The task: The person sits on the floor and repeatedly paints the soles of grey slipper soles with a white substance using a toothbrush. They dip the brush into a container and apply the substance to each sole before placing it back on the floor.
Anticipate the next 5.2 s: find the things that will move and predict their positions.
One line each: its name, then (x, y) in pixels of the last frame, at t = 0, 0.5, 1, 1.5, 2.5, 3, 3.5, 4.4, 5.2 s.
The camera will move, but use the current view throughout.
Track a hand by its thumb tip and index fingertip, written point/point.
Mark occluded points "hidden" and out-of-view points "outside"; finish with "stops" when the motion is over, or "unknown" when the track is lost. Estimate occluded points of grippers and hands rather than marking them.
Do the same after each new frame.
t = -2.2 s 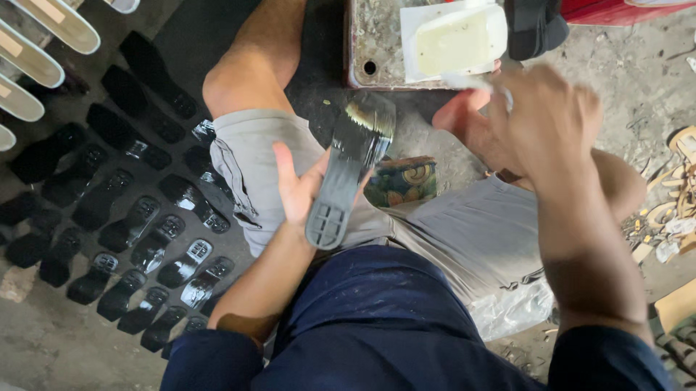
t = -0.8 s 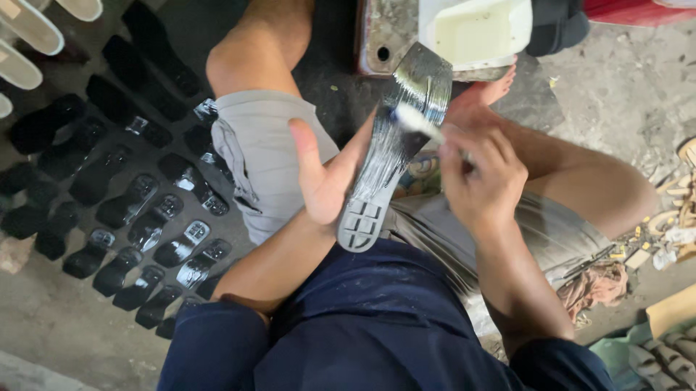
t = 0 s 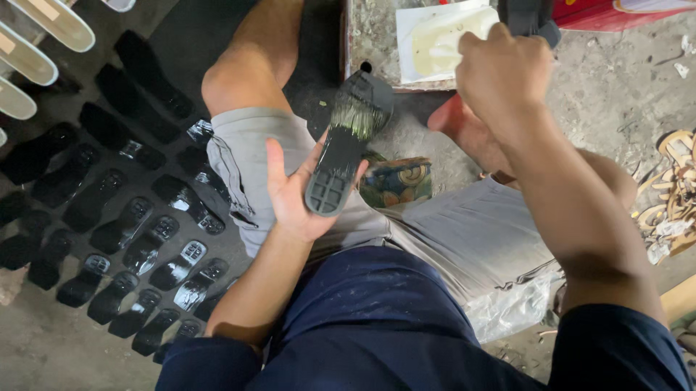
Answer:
white toothbrush: (405, 166) (396, 177) (395, 186) (413, 198) (416, 198) (457, 159) (445, 158) (341, 56) (464, 63)
grey slipper sole: (348, 143) (352, 106) (364, 118) (375, 123) (273, 103) (82, 174) (215, 54) stops
grey slipper sole: hidden hidden hidden hidden (426, 6) (426, 6) (426, 6) outside (342, 222)
left hand: (260, 144)/(338, 125) (264, 144)/(346, 101) (273, 148)/(361, 112) (274, 137)/(369, 113) (152, 179)/(248, 95) (191, 164)/(194, 157) (224, 101)/(210, 107) (234, 160)/(241, 137) (325, 181)/(361, 171)
right hand: (469, 58)/(475, 59) (410, 181)/(407, 168) (408, 181)/(410, 178) (423, 188)/(420, 185) (418, 201)/(423, 190) (465, 173)/(466, 167) (452, 174)/(456, 167) (363, 72)/(344, 22) (495, 81)/(483, 72)

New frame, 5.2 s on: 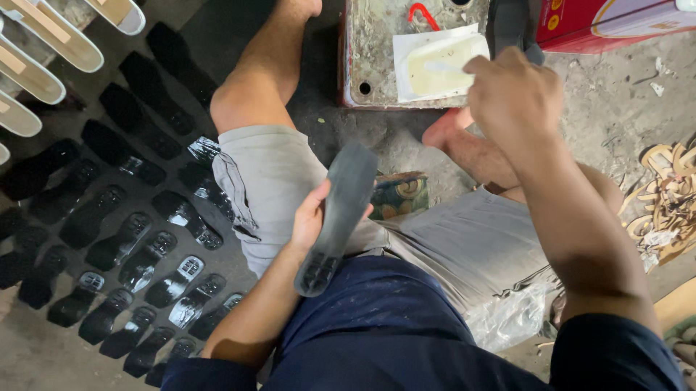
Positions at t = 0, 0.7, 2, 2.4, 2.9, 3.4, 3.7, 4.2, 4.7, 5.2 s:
white toothbrush: (457, 68) (398, 167) (449, 136) (404, 213) (452, 64) (422, 138) (408, 164) (401, 187) (417, 160) (457, 64)
grey slipper sole: (338, 219) (372, 199) (364, 198) (355, 177) (365, 189) (386, 151) (390, 159) (386, 136) (377, 144) (362, 130)
left hand: (322, 179)/(357, 171) (302, 153)/(393, 147) (280, 154)/(378, 148) (288, 147)/(360, 139) (300, 163)/(369, 156) (293, 142)/(383, 124) (296, 147)/(389, 126) (286, 152)/(374, 107) (273, 155)/(362, 116) (275, 141)/(353, 120)
right hand: (487, 85)/(475, 77) (415, 174)/(413, 168) (468, 153)/(467, 147) (429, 205)/(425, 201) (477, 79)/(470, 73) (434, 159)/(432, 144) (427, 174)/(422, 161) (414, 192)/(417, 187) (431, 169)/(434, 165) (477, 76)/(470, 71)

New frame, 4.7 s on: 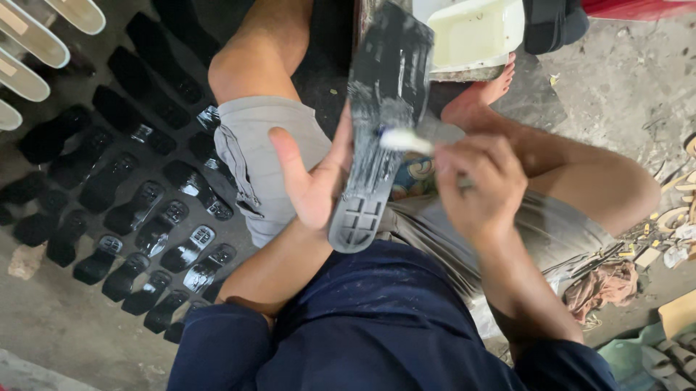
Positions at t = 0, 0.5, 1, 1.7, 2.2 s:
white toothbrush: (424, 147) (477, 38) (476, 125) (418, 148) (409, 192)
grey slipper sole: (381, 128) (364, 111) (369, 87) (402, 97) (394, 96)
left hand: (268, 136)/(366, 95) (272, 120)/(357, 99) (269, 113)/(358, 78) (288, 122)/(389, 85) (274, 112)/(381, 83)
right hand: (439, 157)/(443, 153) (498, 53)/(491, 47) (487, 134)/(487, 121) (430, 155)/(433, 154) (432, 180)/(425, 178)

